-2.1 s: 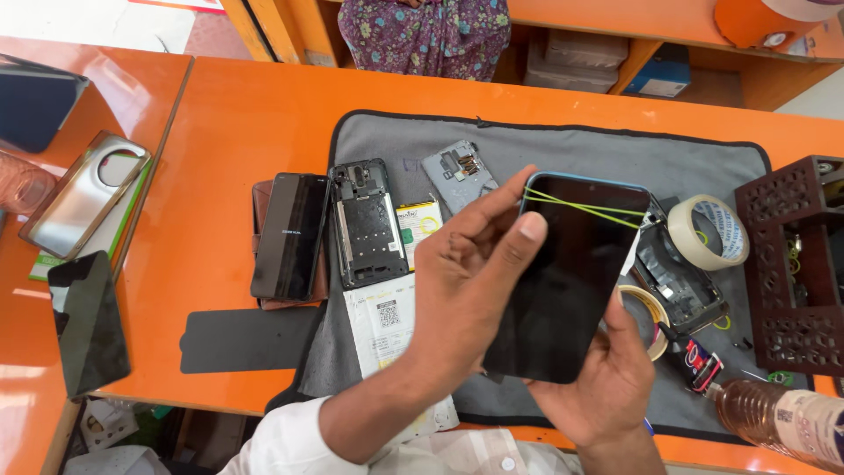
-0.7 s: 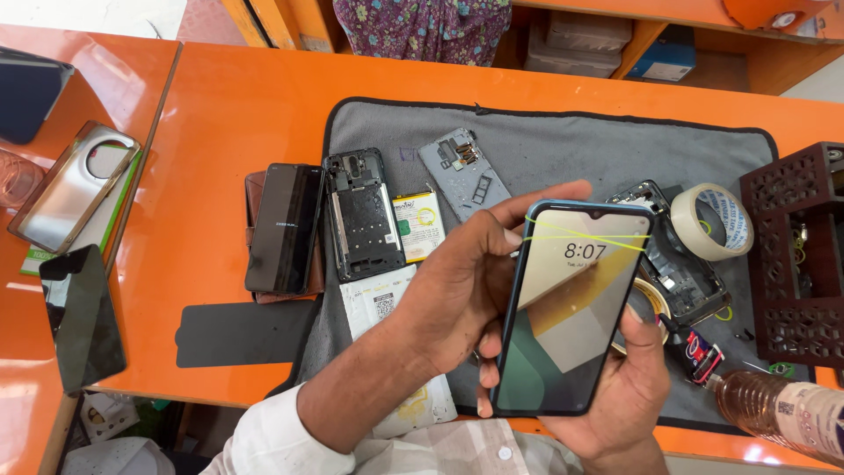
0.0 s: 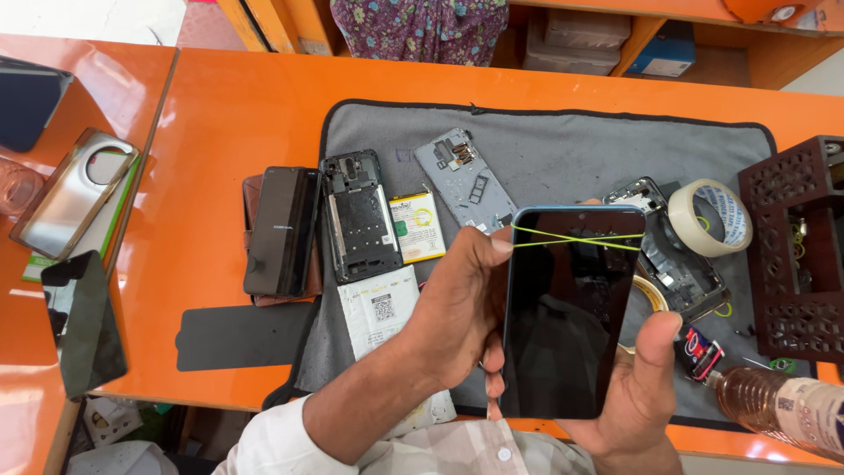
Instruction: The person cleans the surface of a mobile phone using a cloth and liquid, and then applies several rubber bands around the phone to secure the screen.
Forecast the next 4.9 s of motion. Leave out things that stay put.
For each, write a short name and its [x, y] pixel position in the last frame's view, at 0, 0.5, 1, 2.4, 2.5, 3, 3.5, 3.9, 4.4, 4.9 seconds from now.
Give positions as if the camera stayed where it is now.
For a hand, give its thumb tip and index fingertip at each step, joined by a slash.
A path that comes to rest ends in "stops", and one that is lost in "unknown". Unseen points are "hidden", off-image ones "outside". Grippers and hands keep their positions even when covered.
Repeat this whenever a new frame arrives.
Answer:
blue-edged smartphone: [567, 313] [559, 319] [550, 300] [592, 306] [595, 306] [603, 309] [597, 317] [556, 317] [423, 317] [379, 281]
yellow-green rubber band: [575, 239] [567, 246] [557, 239] [611, 232] [615, 232] [624, 236] [613, 244] [559, 248] [400, 253] [351, 220]
left hand: [499, 243]/[558, 265] [499, 243]/[575, 242] [566, 278]/[546, 236] [535, 237]/[528, 231] [540, 240]/[534, 236] [551, 255]/[544, 247] [541, 267]/[533, 261] [510, 274]/[493, 256] [376, 262]/[444, 258] [289, 226]/[396, 212]
right hand: [685, 322]/[517, 286] [689, 334]/[516, 295] [632, 348]/[547, 292] [718, 333]/[547, 275] [726, 328]/[554, 272] [736, 335]/[564, 269] [730, 334]/[563, 271] [682, 324]/[517, 292] [531, 374]/[507, 358] [527, 298]/[528, 286]

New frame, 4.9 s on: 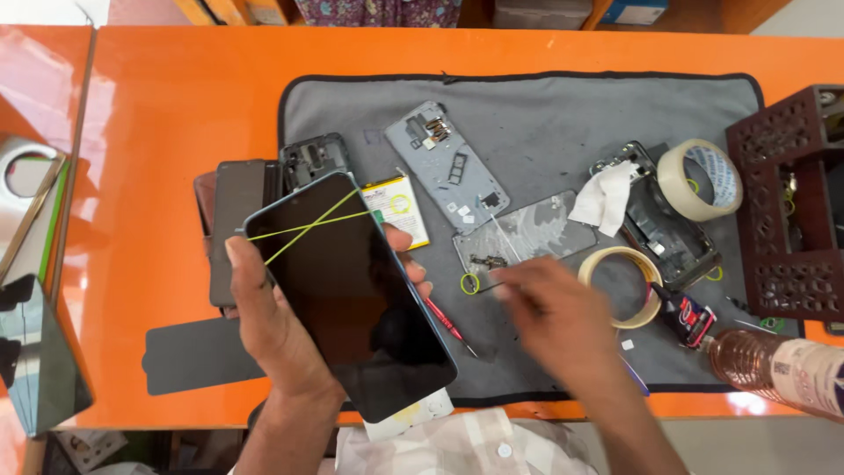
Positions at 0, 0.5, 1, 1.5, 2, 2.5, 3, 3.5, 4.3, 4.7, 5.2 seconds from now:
blue-edged smartphone: [350, 293] [387, 299] [489, 323] [476, 412] [474, 420] [477, 401] [472, 400] [495, 383] [487, 383] [481, 380] [469, 296]
yellow-green rubber band: [309, 226] [332, 222] [417, 334] [411, 458] [413, 448] [414, 439] [407, 428] [429, 443] [422, 436] [423, 442] [426, 389]
yellow-green rubber band: [470, 284] [528, 261] [608, 231] [487, 350] [484, 379] [488, 355] [512, 402] [515, 365] [476, 381] [469, 386] [545, 345]
left hand: [233, 241]/[361, 209] [277, 238]/[412, 221] [417, 346]/[429, 264] [476, 402]/[463, 380] [480, 396]/[472, 387] [472, 374]/[458, 382] [467, 361]/[460, 368] [482, 375]/[483, 358] [448, 351]/[445, 369] [459, 355]/[454, 354] [435, 274]/[445, 266]
right hand: [514, 285]/[513, 271] [474, 308]/[470, 278] [597, 254]/[601, 241] [505, 356]/[505, 342] [499, 375]/[500, 369] [521, 355]/[520, 360] [560, 465]/[564, 423] [552, 403]/[549, 353] [511, 415]/[501, 380] [505, 413]/[494, 373] [567, 352]/[558, 305]

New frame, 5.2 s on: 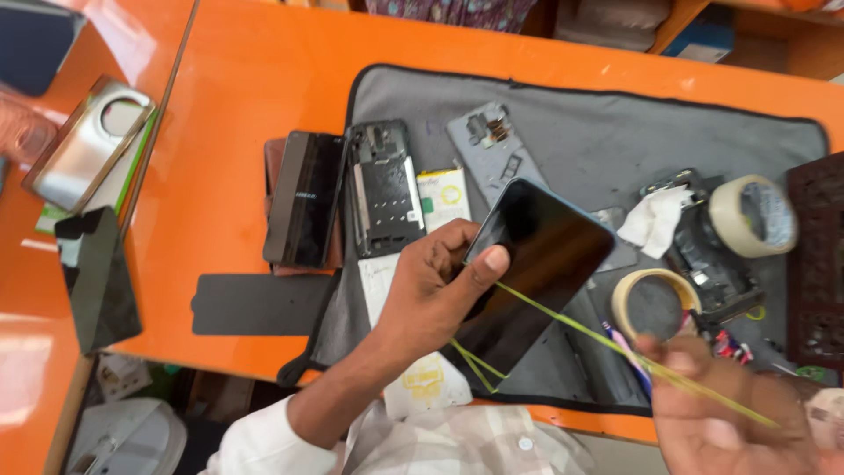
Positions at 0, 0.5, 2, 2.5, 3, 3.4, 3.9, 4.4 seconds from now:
blue-edged smartphone: [527, 284] [634, 354] [586, 288] [606, 284] [576, 284] [635, 283] [632, 284] [646, 283]
yellow-green rubber band: [475, 364] hidden [532, 372] [568, 380] [549, 375] [593, 378] [587, 377] [610, 380]
yellow-green rubber band: [600, 339] [748, 316] [594, 271] [616, 255] [582, 271] [640, 265] [635, 272] [651, 266]
left hand: [500, 256]/[505, 255] [612, 359]/[596, 304] [558, 262]/[552, 266] [564, 247]/[569, 251] [538, 247]/[548, 261] [546, 258]/[589, 259] [552, 278]/[591, 266] [570, 286]/[595, 272]
right hand: [613, 357]/[609, 310] [716, 340]/[714, 262] [749, 339]/[756, 310] [630, 320]/[701, 295] [615, 349]/[650, 322] [661, 335]/[690, 296] [666, 339]/[686, 317] [686, 323]/[687, 288]

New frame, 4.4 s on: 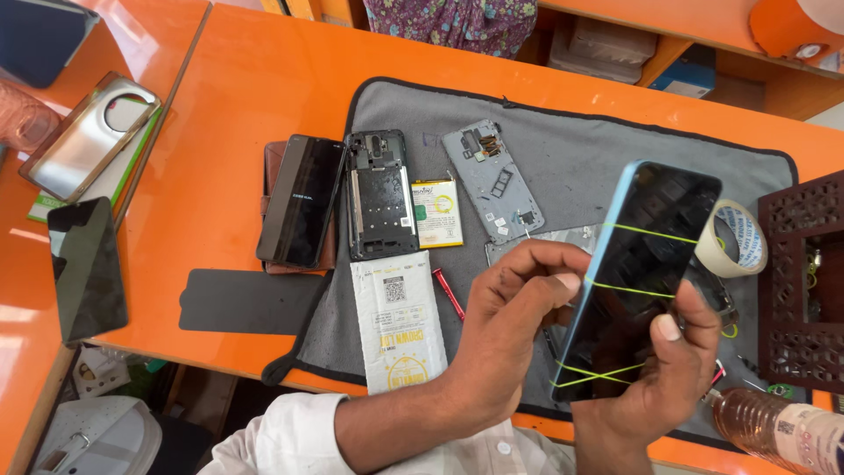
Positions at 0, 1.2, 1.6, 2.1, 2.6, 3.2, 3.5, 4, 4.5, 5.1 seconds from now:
blue-edged smartphone: [633, 284] [634, 292] [643, 295] [638, 291] [630, 292] [623, 283] [642, 300] [643, 284] [630, 284] [617, 281]
yellow-green rubber band: [597, 376] [593, 384] [599, 385] [598, 383] [596, 384] [605, 375] [616, 390] [611, 381] [584, 378] [579, 372]
yellow-green rubber band: [638, 268] [635, 282] [641, 287] [635, 288] [629, 288] [626, 274] [646, 292] [642, 280] [627, 274] [610, 282]
left hand: [562, 282]/[586, 270] [552, 260]/[564, 234] [561, 273]/[565, 264] [573, 305]/[551, 280] [528, 295]/[552, 291] [548, 294]/[566, 282] [600, 330]/[586, 306] [610, 325]/[572, 279] [586, 306]/[548, 260] [582, 302]/[546, 262]
right hand: [669, 324]/[670, 293] [671, 350]/[689, 326] [674, 352]/[696, 326] [677, 347]/[687, 324] [674, 345]/[680, 318] [666, 319]/[668, 282] [680, 332]/[684, 301] [690, 347]/[704, 310] [692, 341]/[734, 274] [637, 323]/[677, 312]

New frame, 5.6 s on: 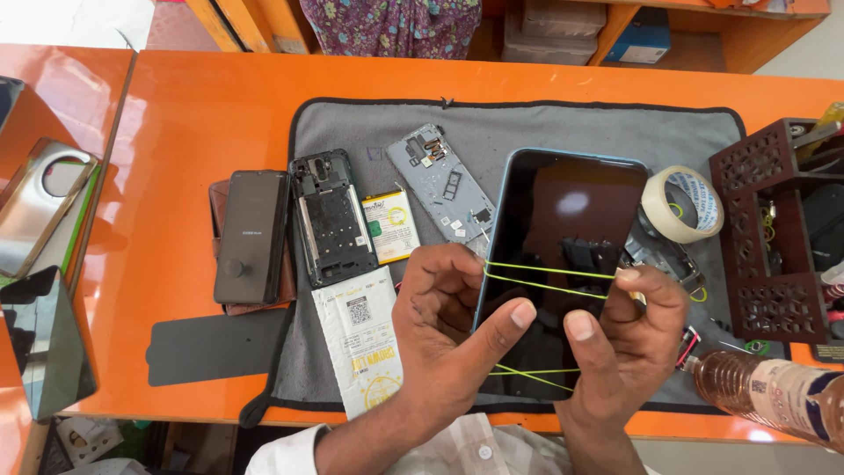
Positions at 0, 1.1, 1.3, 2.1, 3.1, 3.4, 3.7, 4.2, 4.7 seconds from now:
blue-edged smartphone: [557, 277] [588, 284] [589, 283] [565, 280] [558, 273] [547, 269] [538, 271] [537, 270] [576, 268]
yellow-green rubber band: [530, 375] [558, 385] [561, 383] [538, 377] [545, 370] [534, 364] [530, 363] [526, 362] [561, 365]
yellow-green rubber band: [550, 278] [582, 295] [582, 297] [558, 295] [554, 286] [545, 279] [538, 280] [536, 283] [569, 283]
left hand: [523, 306]/[481, 266] [543, 329]/[512, 329] [536, 338]/[508, 328] [448, 328]/[479, 317] [492, 316]/[475, 278] [490, 294]/[469, 254] [478, 289]/[465, 258] [468, 290]/[461, 260] [530, 332]/[494, 288]
right hand: [575, 315]/[623, 286] [622, 308]/[636, 273] [629, 313]/[638, 278] [671, 324]/[615, 326] [709, 335]/[622, 318] [696, 347]/[621, 297] [691, 356]/[611, 310] [676, 328]/[602, 306] [647, 307]/[622, 280]

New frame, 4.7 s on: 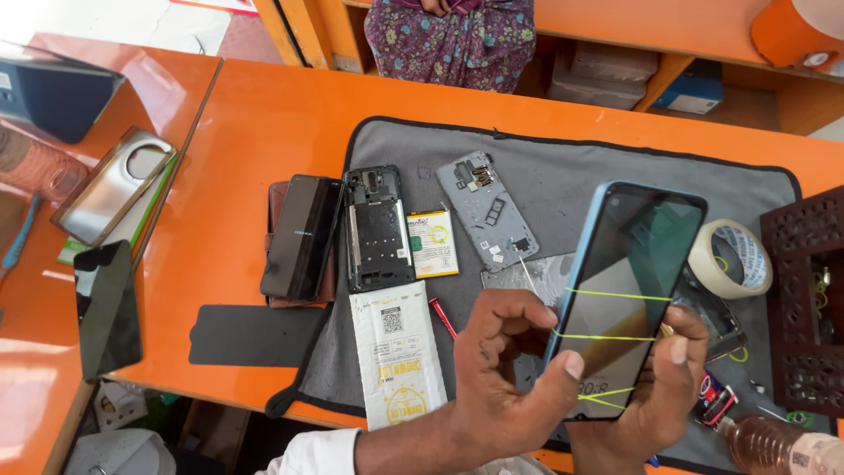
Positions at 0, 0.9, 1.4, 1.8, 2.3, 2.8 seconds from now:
blue-edged smartphone: [622, 303] [617, 306] [595, 303] stops
yellow-green rubber band: [597, 397] [585, 399] [572, 396] [566, 394] stops
yellow-green rubber band: [613, 317] [606, 319] [589, 319] [583, 321] stops
left hand: [573, 358]/[540, 311] [560, 349]/[530, 294] [562, 342]/[524, 280] [538, 338]/[513, 288] [514, 330]/[508, 298] [519, 338]/[514, 296]
right hand: [691, 352]/[666, 323] [713, 383]/[682, 336] [642, 364]/[669, 315] [640, 371]/[661, 322] stops

